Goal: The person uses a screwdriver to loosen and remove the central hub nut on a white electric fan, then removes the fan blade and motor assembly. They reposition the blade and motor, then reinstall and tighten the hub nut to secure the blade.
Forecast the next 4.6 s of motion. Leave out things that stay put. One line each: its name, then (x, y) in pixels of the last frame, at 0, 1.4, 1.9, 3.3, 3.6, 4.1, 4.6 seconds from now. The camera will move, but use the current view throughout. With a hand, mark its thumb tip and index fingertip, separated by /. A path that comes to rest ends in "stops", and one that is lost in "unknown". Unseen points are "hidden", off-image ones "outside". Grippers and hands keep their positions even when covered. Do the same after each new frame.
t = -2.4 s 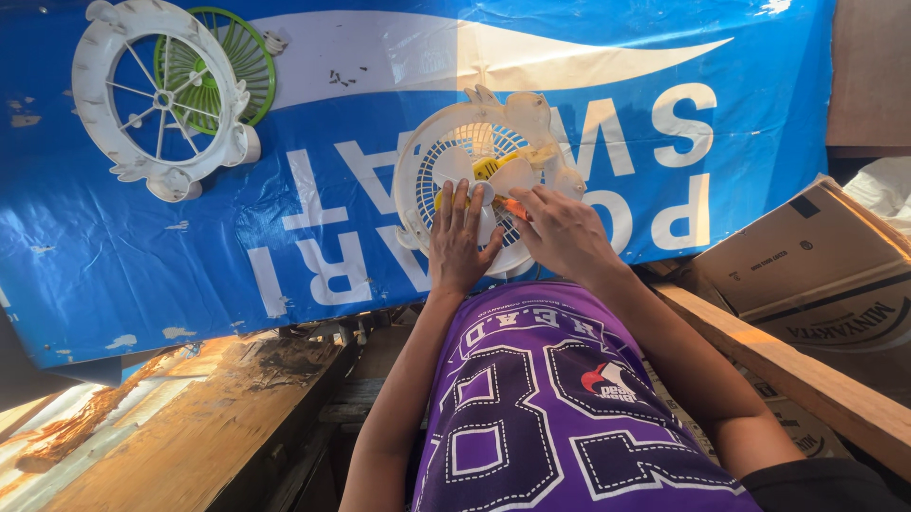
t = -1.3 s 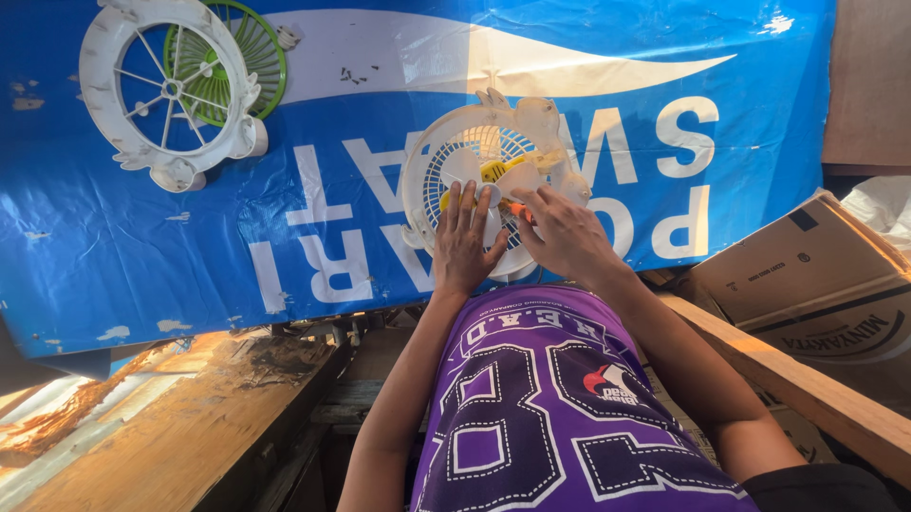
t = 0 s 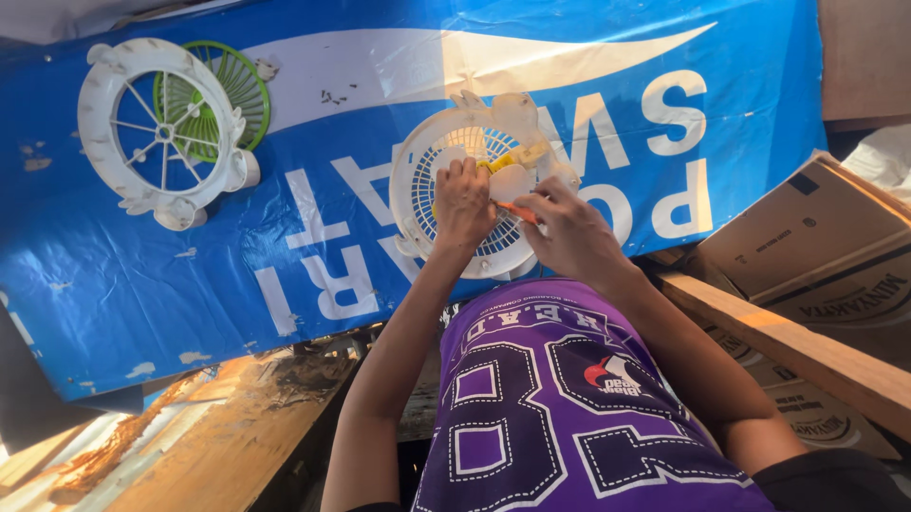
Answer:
orange-handled screwdriver: (522, 213) (592, 157) (611, 126) stops
fan motor with yellow bracket and white blade: (481, 178) (460, 216) (470, 215) (480, 195) stops
left hand: (487, 203)/(483, 183) (441, 225)/(441, 207) (445, 208)/(454, 201) (464, 212)/(474, 204) (459, 210)/(470, 203) (445, 206)/(468, 202) (474, 213)/(476, 203)
right hand: (520, 224)/(518, 204) (596, 174)/(609, 159) (475, 251)/(474, 175) (481, 221)/(489, 181) (485, 221)/(491, 181) (496, 208)/(494, 187) (493, 209)/(501, 195)

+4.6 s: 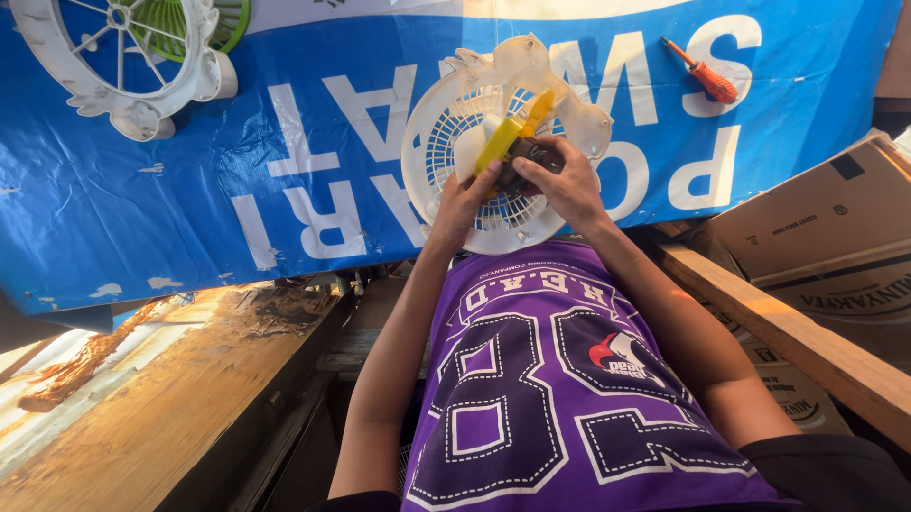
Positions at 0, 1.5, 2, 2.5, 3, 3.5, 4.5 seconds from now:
fan motor with yellow bracket and white blade: (508, 151) (517, 147) (524, 144) (525, 145) (528, 148) (521, 166) (527, 167)
left hand: (497, 164)/(498, 152) (462, 169)/(483, 147) (521, 192)/(484, 141) (517, 187)/(500, 152) (489, 193)/(466, 165) (509, 191)/(511, 170) (498, 183)/(495, 163)
right hand: (520, 161)/(528, 146) (543, 168)/(539, 140) (545, 159)/(543, 147) (537, 166)/(533, 138) (555, 169)/(545, 140) (548, 184)/(524, 153) (544, 159)/(527, 155)

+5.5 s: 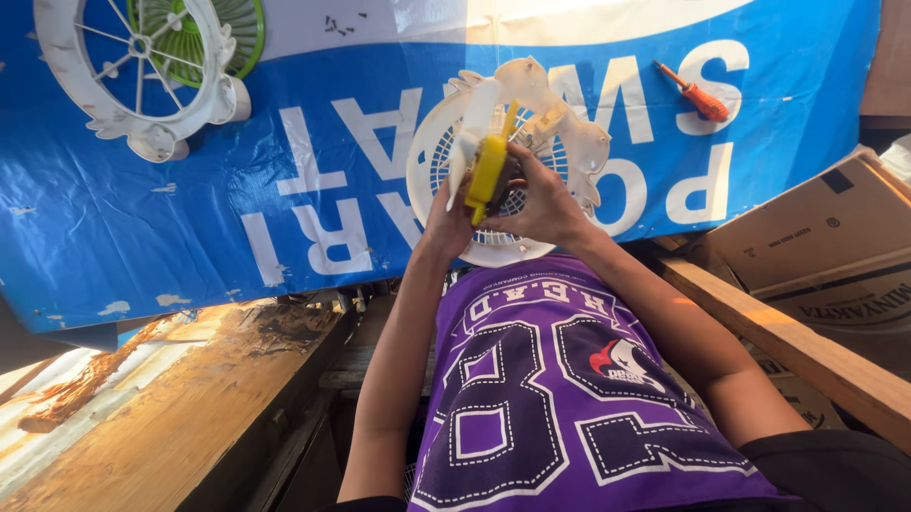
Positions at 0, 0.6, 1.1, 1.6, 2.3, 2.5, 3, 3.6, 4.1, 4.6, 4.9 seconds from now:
fan motor with yellow bracket and white blade: (490, 171) (486, 157) (478, 156) (471, 155) (476, 158) (476, 158) (489, 160) (501, 156) (501, 152) (497, 158) (494, 160)
left hand: (454, 174)/(483, 169) (502, 182)/(465, 157) (478, 178)/(448, 142) (472, 180)/(444, 144) (485, 187)/(457, 145) (489, 188)/(458, 142) (497, 198)/(472, 146) (484, 200)/(472, 168) (509, 186)/(488, 144) (502, 186)/(480, 150) (490, 209)/(482, 204)
right hand: (483, 224)/(500, 139) (503, 201)/(508, 138) (496, 187)/(500, 137) (539, 169)/(526, 151) (485, 175)/(492, 141) (486, 171)/(496, 140) (493, 194)/(508, 141) (493, 194)/(514, 140) (504, 188)/(513, 141) (494, 190)/(518, 149) (494, 193)/(518, 147)

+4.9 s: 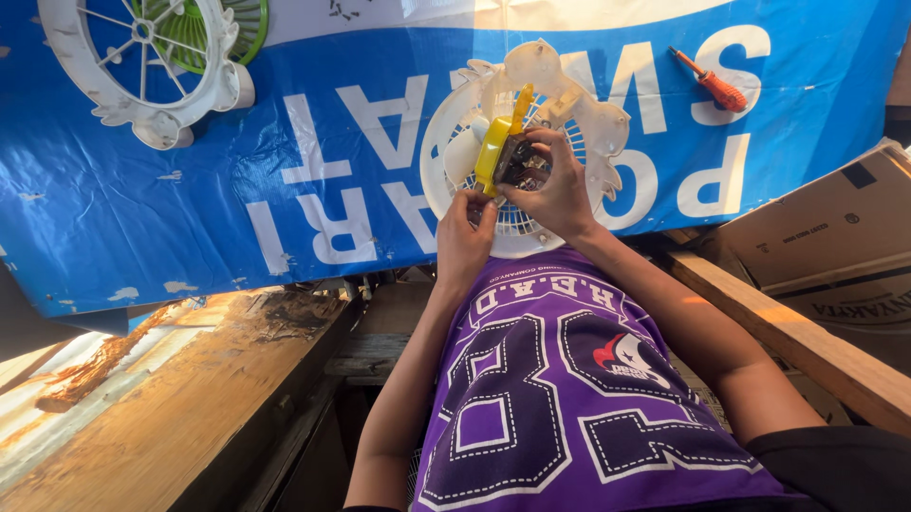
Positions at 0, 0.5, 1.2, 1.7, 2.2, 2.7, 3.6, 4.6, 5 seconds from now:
orange-handled screwdriver: (712, 82) (712, 82) (712, 82) (712, 82) (712, 82) (712, 82) (707, 81) (675, 124) (660, 152)
fan motor with yellow bracket and white blade: (498, 152) (501, 151) (505, 155) (499, 153) (499, 151) (511, 148) (509, 150) (514, 151) (517, 155)
left hand: (493, 202)/(486, 197) (480, 198)/(475, 186) (480, 165)/(477, 141) (510, 191)/(479, 158) (496, 182)/(475, 151) (506, 182)/(482, 154) (524, 197)/(499, 173) (531, 157)/(508, 151) (517, 174)/(507, 152)
right hand: (498, 186)/(523, 139) (515, 180)/(531, 138) (527, 182)/(531, 140) (521, 177)/(526, 136) (532, 164)/(528, 139) (531, 176)/(534, 146) (695, 123)/(727, 82) (683, 143)/(677, 139) (671, 167)/(680, 147)

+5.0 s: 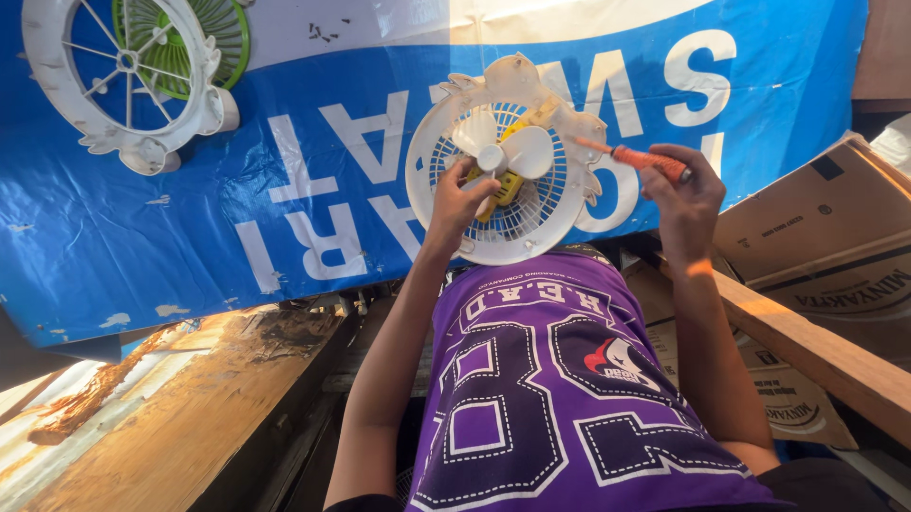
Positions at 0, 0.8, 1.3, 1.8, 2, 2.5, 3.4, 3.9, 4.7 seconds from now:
orange-handled screwdriver: (631, 158) (547, 201) (540, 204) (526, 196) (522, 196) stops
left hand: (498, 185)/(488, 163) (508, 214)/(473, 163) stops
right hand: (646, 171)/(654, 152) (553, 218)/(558, 189) (544, 221)/(548, 194) (528, 215)/(532, 189) (530, 217)/(524, 189) (521, 205)/(520, 187) (520, 200)/(527, 178) (520, 195)/(520, 172) (521, 198)/(527, 169)

